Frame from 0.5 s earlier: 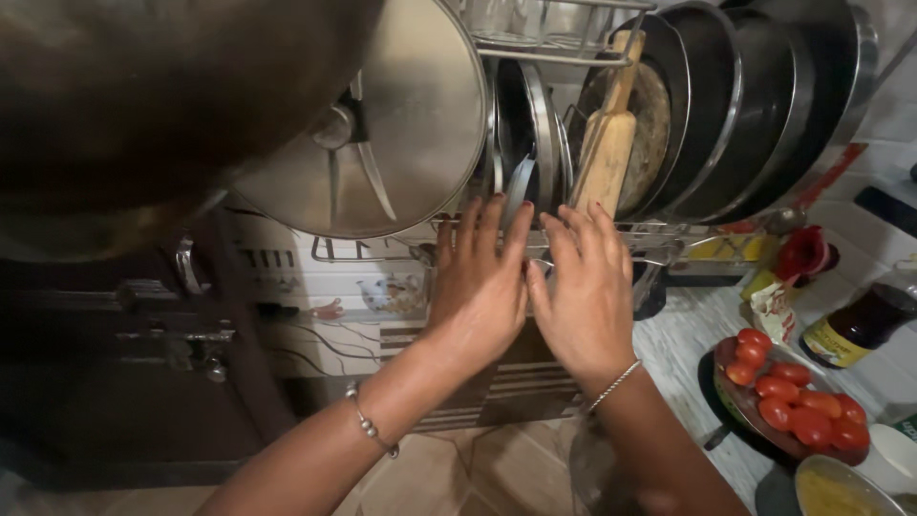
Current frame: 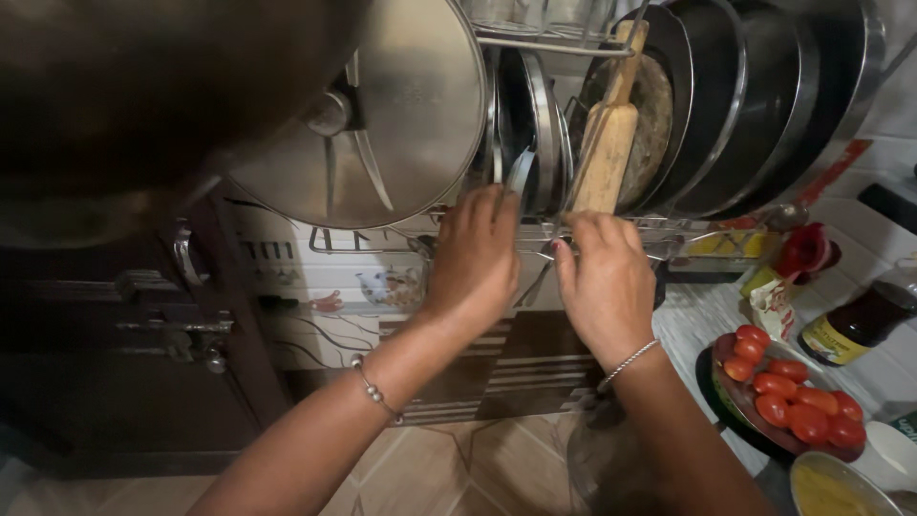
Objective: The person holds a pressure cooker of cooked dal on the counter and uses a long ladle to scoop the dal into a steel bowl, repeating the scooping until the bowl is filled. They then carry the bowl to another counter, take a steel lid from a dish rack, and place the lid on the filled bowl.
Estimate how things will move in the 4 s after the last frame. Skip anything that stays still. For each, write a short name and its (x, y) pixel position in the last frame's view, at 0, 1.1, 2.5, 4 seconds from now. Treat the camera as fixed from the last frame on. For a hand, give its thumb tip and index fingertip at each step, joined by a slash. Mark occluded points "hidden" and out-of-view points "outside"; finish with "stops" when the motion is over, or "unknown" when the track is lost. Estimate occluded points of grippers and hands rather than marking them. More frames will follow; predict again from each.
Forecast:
round steel lid with center knob: hidden hidden outside (827, 440)
left hand: (508, 241)/(508, 192) (496, 90)/(487, 91) (750, 473)/(725, 471) (765, 496)/(795, 485)
right hand: (559, 246)/(565, 218) (516, 211)/(497, 174) outside (859, 434)/outside

